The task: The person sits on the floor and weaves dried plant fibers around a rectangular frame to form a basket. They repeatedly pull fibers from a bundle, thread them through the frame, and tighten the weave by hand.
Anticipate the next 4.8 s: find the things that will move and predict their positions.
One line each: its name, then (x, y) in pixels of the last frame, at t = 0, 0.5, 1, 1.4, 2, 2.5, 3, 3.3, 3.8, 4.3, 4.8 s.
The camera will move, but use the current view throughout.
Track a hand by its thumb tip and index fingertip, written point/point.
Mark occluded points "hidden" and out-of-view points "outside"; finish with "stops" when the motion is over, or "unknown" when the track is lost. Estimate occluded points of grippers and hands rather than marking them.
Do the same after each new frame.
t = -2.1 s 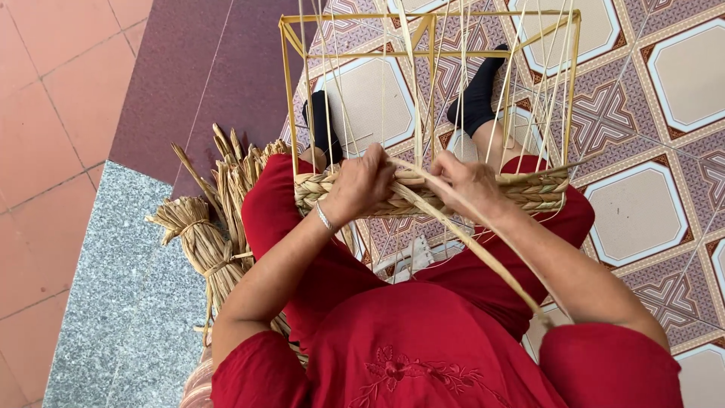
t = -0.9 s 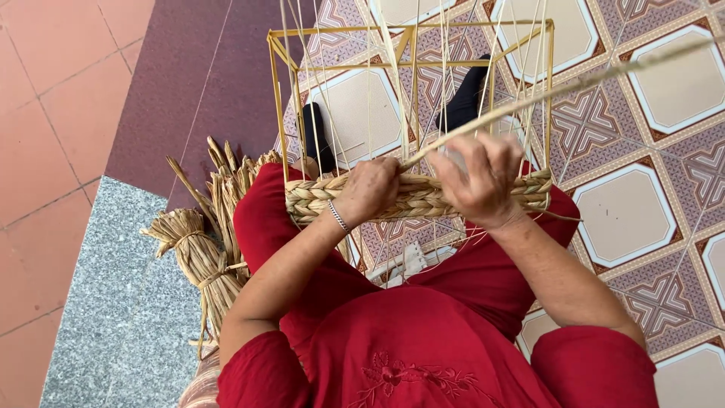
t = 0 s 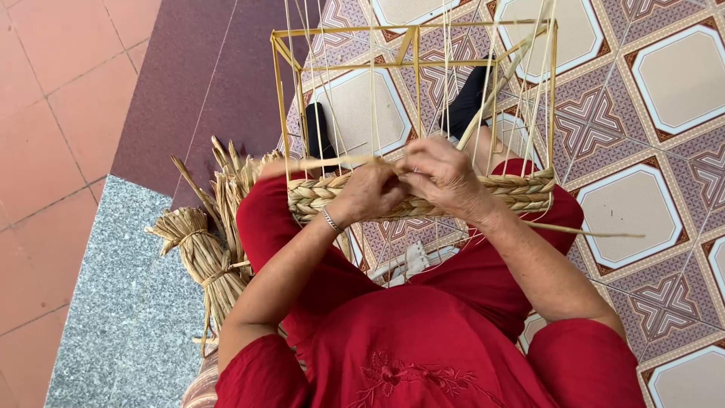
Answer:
long dried fiber strand: (334, 162) (319, 179) (306, 138) (493, 238) (511, 268) (511, 261) (458, 240) (476, 234) (483, 236) (469, 206) (572, 118)
left hand: (401, 189)/(400, 184) (401, 176)/(395, 176) (394, 169)/(389, 168) (418, 201)/(419, 180) (403, 166)/(395, 155) (415, 194)/(412, 190) (403, 157)/(397, 152) (404, 171)/(406, 167) (423, 169)/(410, 176) (422, 165)/(428, 167) (431, 188)/(434, 179)
right hand: (402, 178)/(401, 170) (417, 171)/(435, 174) (421, 195)/(431, 202) (452, 181)/(449, 177) (442, 190)/(460, 190) (435, 195)/(437, 180) (417, 163)/(421, 139) (427, 138)/(423, 125) (472, 194)/(463, 198) (467, 217)/(458, 212) (471, 146)/(480, 149)

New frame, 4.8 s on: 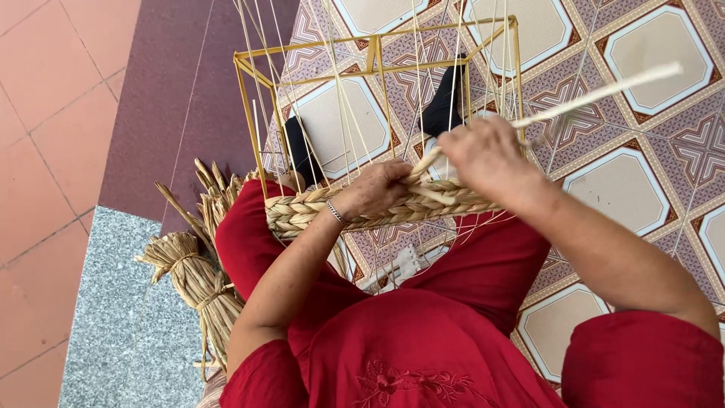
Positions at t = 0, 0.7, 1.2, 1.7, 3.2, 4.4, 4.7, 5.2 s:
rectangular basket frame with woven rim: (390, 147) (389, 146) (387, 147) (385, 148) (389, 155) (384, 156) (386, 158) (373, 131)
dried fiber strand with dark tip: hidden hidden hidden hidden hidden (107, 237) (280, 155) (199, 116)
long dried fiber strand: (544, 114) (470, 215) (526, 185) (535, 185) (552, 212) (543, 214) (542, 219) (532, 203)
left hand: (415, 194)/(417, 184) (409, 180)/(399, 176) (421, 175)/(416, 156) (406, 162)/(399, 153) (172, 216)/(168, 211) (164, 259)/(158, 261) (249, 190)/(253, 189) (222, 164)/(235, 155)
right hand: (449, 149)/(458, 152) (427, 173)/(443, 167) (434, 173)/(432, 167) (435, 165)/(431, 152) (469, 187)/(480, 185) (461, 185)/(498, 163) (463, 188)/(500, 165) (464, 183)/(501, 159)

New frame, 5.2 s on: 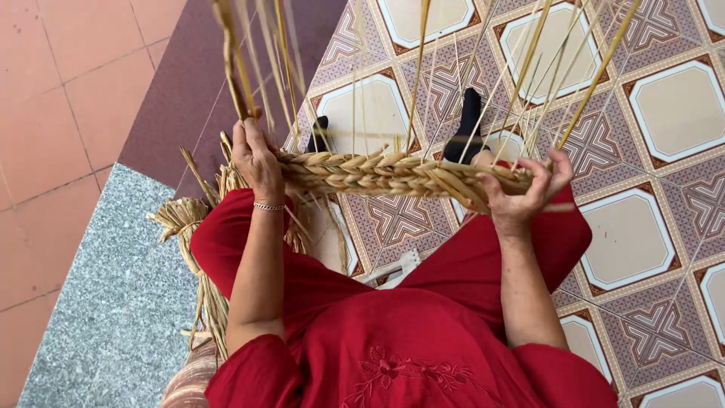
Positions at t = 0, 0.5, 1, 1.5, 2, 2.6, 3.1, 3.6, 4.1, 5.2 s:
rectangular basket frame with woven rim: (402, 113) (398, 143) (406, 140) (403, 132) (408, 134) (407, 135) (408, 137) (401, 135) (403, 133) (405, 130)
dried fiber strand with dark tip: (234, 74) (255, 97) (460, 199) outside (536, 197) (538, 195) (553, 202) (586, 166) (553, 184) (653, 126)
left hand: (249, 125)/(262, 119) (261, 146)/(272, 157) (413, 237)/(416, 221) (426, 170)/(424, 145) (438, 193)/(429, 184) (437, 165)/(435, 133) (441, 172)/(456, 165) (455, 197)/(441, 187) (449, 179)/(446, 171) (457, 186)/(467, 183)
right hand: (484, 177)/(525, 160) (469, 193)/(505, 180) (487, 193)/(469, 175) outside (453, 177)/(467, 176) (455, 190)/(468, 184) (503, 186)/(500, 180) (498, 165)/(506, 173) (476, 177)/(489, 162) (503, 151)/(513, 149)

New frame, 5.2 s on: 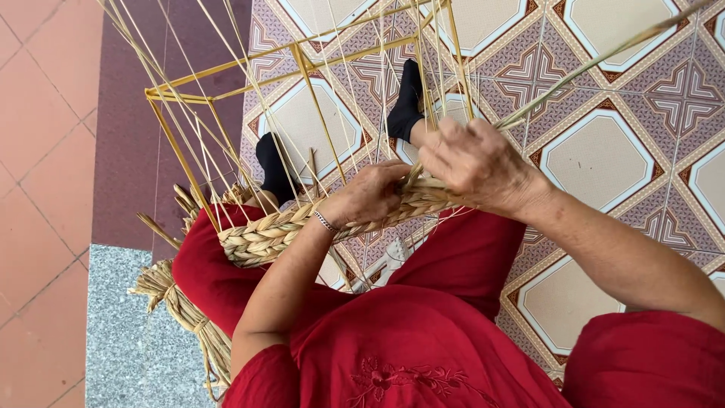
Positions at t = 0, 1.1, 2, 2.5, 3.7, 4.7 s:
thin pale reed strip: hidden hidden hidden hidden (434, 168) (477, 54)
left hand: (401, 194)/(411, 188) (405, 163)/(399, 138) (422, 179)/(426, 173) (442, 168)/(428, 171) (419, 146)/(416, 141) (383, 57)/(404, 46)
right hand: (424, 153)/(434, 147) (455, 170)/(459, 162) (441, 134)/(436, 131) (457, 159)/(467, 165) (444, 176)/(467, 175) (517, 56)/(506, 44)

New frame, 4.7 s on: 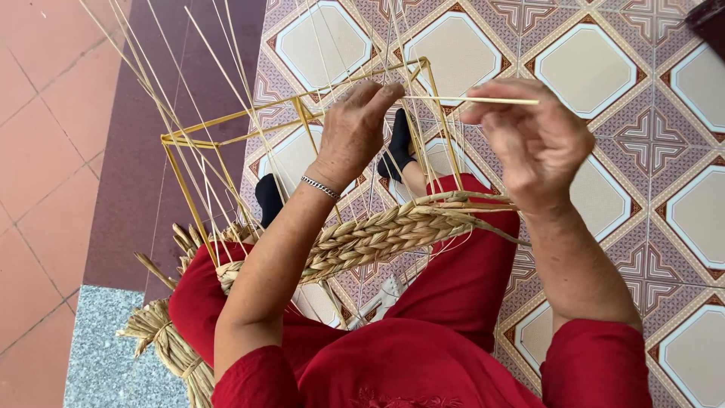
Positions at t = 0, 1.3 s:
thin pale reed strip: (464, 99) (464, 157)
left hand: (382, 98)/(400, 89) (439, 165)/(456, 150)
right hand: (497, 103)/(487, 93) (484, 150)/(476, 153)

